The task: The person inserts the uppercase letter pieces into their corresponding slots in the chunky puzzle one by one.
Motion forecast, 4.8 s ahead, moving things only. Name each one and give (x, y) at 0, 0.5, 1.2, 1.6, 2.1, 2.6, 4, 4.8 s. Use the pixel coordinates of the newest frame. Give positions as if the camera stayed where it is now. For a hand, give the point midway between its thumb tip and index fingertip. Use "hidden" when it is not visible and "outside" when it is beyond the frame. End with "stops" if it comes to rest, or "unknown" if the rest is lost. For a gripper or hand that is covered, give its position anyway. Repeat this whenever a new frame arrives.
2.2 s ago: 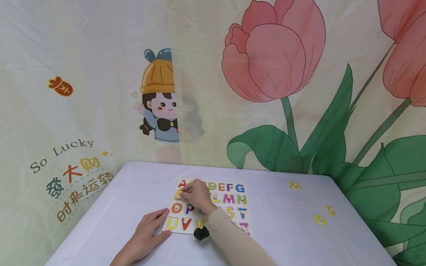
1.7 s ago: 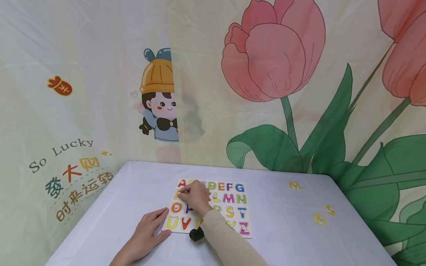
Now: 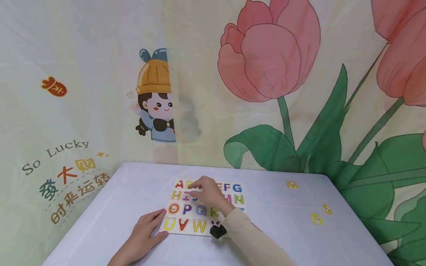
yellow letter W piece: (292, 185) (292, 185) (293, 183) (291, 185) (287, 186) (276, 199) (274, 198) (271, 199)
right hand: (187, 192) (235, 186) (288, 182) (292, 184) (287, 186) (274, 197) (274, 200) (270, 201)

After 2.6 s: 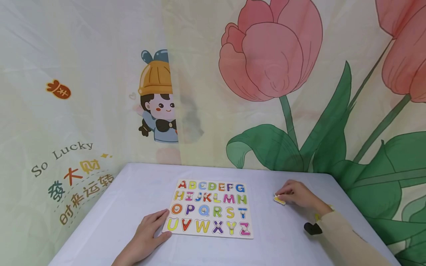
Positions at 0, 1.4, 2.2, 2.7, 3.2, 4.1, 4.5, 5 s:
yellow letter W piece: (280, 199) (277, 198) (274, 199) (274, 198) (273, 198) (229, 211) (210, 219) (201, 225)
right hand: (277, 197) (278, 200) (274, 201) (275, 201) (274, 201) (228, 214) (209, 222) (200, 227)

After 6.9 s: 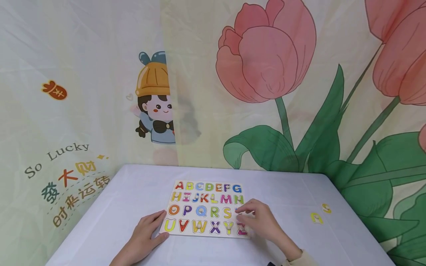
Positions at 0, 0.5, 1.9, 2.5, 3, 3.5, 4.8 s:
yellow letter U piece: (316, 218) hidden (308, 219) (305, 220) (306, 220) (305, 219) (301, 217)
right hand: (234, 216) (300, 215) (308, 218) (305, 221) (305, 221) (306, 222) (300, 219)

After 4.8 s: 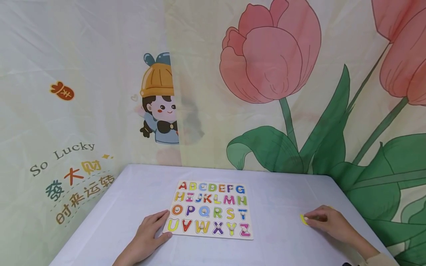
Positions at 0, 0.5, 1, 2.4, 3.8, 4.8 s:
yellow letter U piece: (305, 219) (302, 218) (271, 214) (195, 221) (173, 225) (173, 224)
right hand: (304, 221) (301, 219) (270, 215) (192, 222) (170, 224) (172, 225)

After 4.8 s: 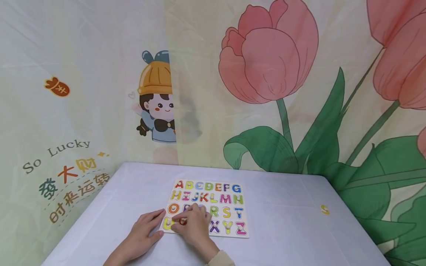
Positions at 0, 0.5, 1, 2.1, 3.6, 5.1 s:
yellow letter S piece: (325, 210) (325, 210) hidden (324, 209) (308, 213) (307, 213)
right hand: (169, 224) (221, 210) (289, 205) (325, 208) (309, 214) (310, 217)

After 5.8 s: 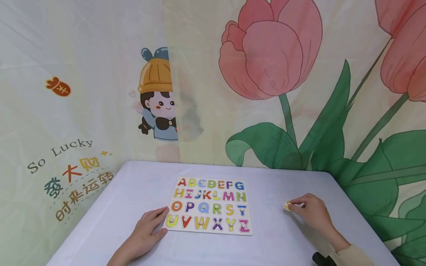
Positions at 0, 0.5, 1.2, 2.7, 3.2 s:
yellow letter S piece: (288, 206) (264, 210) (241, 212) (229, 210) hidden
right hand: (289, 207) (264, 211) (241, 212) (226, 210) unknown

